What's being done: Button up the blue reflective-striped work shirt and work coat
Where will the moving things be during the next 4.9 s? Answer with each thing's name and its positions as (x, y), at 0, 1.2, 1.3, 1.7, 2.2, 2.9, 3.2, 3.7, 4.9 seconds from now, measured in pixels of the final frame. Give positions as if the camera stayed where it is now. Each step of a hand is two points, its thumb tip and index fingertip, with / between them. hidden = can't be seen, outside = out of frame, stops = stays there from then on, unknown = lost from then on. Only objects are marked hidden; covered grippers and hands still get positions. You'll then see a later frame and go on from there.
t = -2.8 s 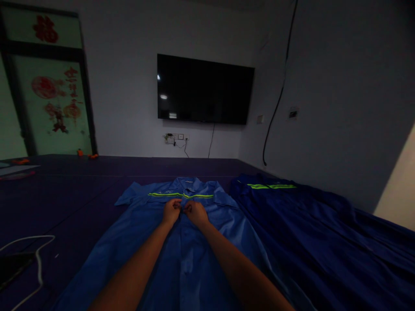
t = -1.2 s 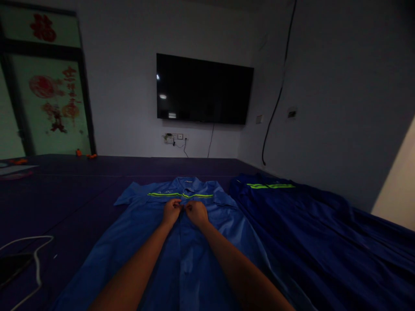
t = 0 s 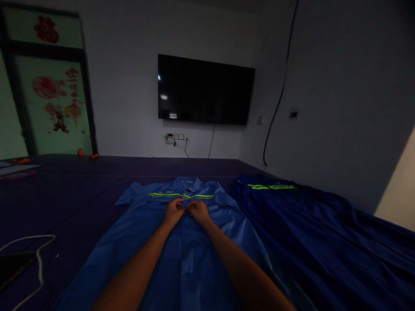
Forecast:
light blue reflective-striped work shirt: (185, 241) (186, 241) (186, 241) (185, 241) (187, 250) (187, 245) stops
left hand: (185, 210)/(185, 202) (184, 209)/(185, 202) (183, 209)/(185, 202) (181, 206)/(185, 201) (180, 215)/(184, 208) (182, 235)/(187, 235) (184, 237)/(188, 234) (185, 232)/(187, 230) (185, 229)/(186, 226)
right hand: (190, 208)/(186, 208) (189, 208)/(185, 209) (189, 208)/(185, 209) (187, 208)/(184, 207) (191, 222)/(183, 214) (184, 230)/(192, 236) (191, 230)/(191, 234) (194, 224)/(193, 232) (192, 228)/(189, 231)

